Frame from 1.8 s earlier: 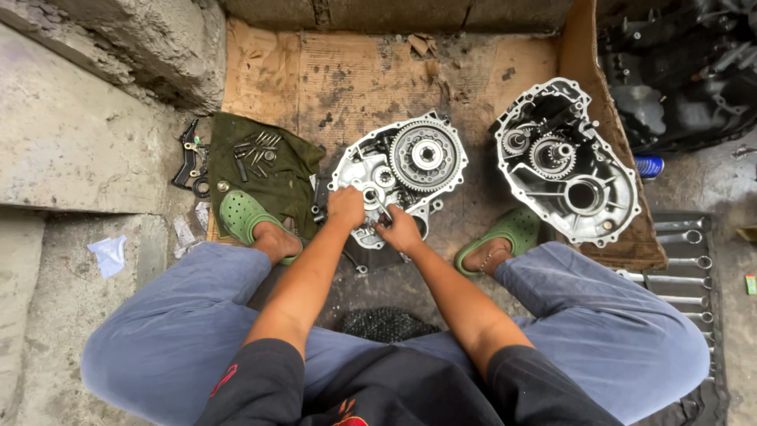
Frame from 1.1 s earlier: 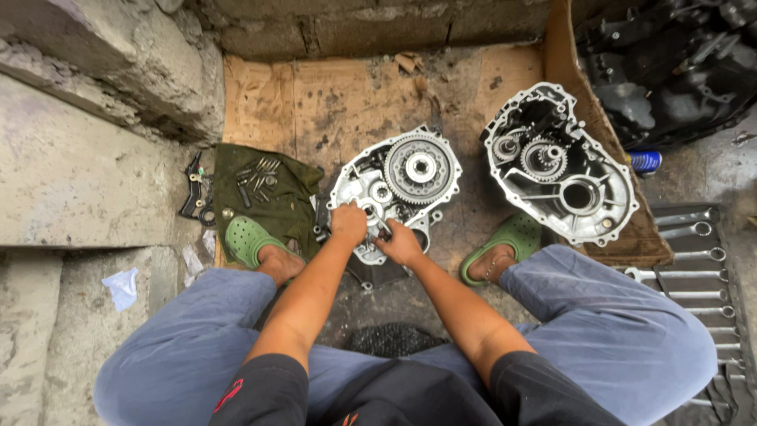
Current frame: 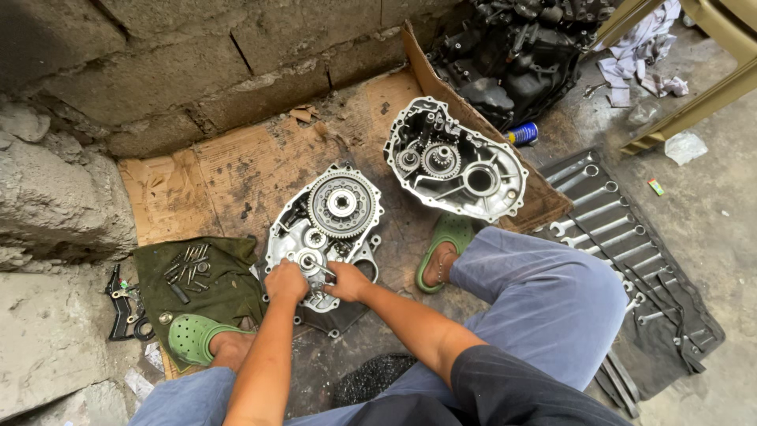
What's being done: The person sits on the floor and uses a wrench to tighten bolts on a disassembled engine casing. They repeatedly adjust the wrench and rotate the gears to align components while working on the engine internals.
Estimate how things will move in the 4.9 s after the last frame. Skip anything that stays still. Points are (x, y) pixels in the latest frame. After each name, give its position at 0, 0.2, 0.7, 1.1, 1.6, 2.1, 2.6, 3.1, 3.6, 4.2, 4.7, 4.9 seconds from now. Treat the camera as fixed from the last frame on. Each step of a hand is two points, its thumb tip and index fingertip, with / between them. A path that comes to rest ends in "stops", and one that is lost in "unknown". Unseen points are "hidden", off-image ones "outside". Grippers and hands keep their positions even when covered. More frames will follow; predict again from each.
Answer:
small silver wrench: (325, 271) (326, 272) (326, 272) (326, 272) (322, 276) (323, 278) (296, 272) (296, 272) (299, 273) (302, 276) (322, 281) (319, 286)
small dark metal tool bit: hidden hidden hidden hidden hidden hidden (272, 297) (274, 296) (279, 297) (290, 285) (267, 306) (283, 297)
left hand: (299, 279)/(294, 273) (300, 277)/(296, 271) (301, 278)/(296, 273) (298, 277)/(296, 275) (296, 285)/(292, 278) (297, 274)/(291, 275) (278, 282)/(275, 286) (280, 280)/(280, 284) (286, 281)/(286, 285) (299, 284)/(294, 276) (258, 291)/(265, 290) (287, 285)/(291, 298)
right hand: (322, 289)/(329, 275) (322, 289)/(329, 276) (323, 290)/(329, 276) (322, 290)/(329, 277) (319, 294)/(325, 282) (319, 294)/(324, 280) (294, 290)/(299, 278) (292, 290)/(297, 281) (289, 287)/(297, 281) (293, 276)/(298, 280) (323, 295)/(326, 284) (322, 296)/(323, 286)

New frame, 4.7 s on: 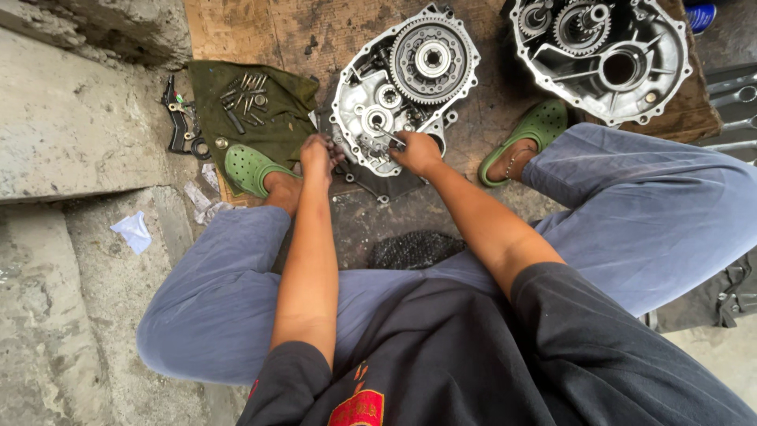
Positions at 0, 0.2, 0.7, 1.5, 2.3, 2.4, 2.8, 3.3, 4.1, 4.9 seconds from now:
small silver wrench: (392, 136) (387, 140) (383, 142) (383, 141) (400, 147) (402, 152) (393, 180) (391, 182) hidden hidden
small dark metal tool bit: (330, 147) (348, 142) (363, 147) (352, 151) hidden hidden hidden hidden hidden hidden
left hand: (324, 129)/(330, 129) (355, 130)/(356, 145) (373, 138)/(367, 148) (369, 136)/(362, 146) (362, 131)/(360, 142) (362, 131)/(359, 142) (361, 131)/(359, 144) (362, 130)/(359, 142) (368, 129)/(358, 143) (368, 130)/(357, 146)
right hand: (390, 151)/(394, 140) (388, 152)/(391, 142) (389, 151)/(385, 141) (387, 153)/(386, 141) (401, 155)/(407, 155) (400, 154)/(406, 153) (386, 159)/(390, 163) (383, 158)/(387, 167) (400, 143)/(405, 154) (399, 137)/(403, 132)

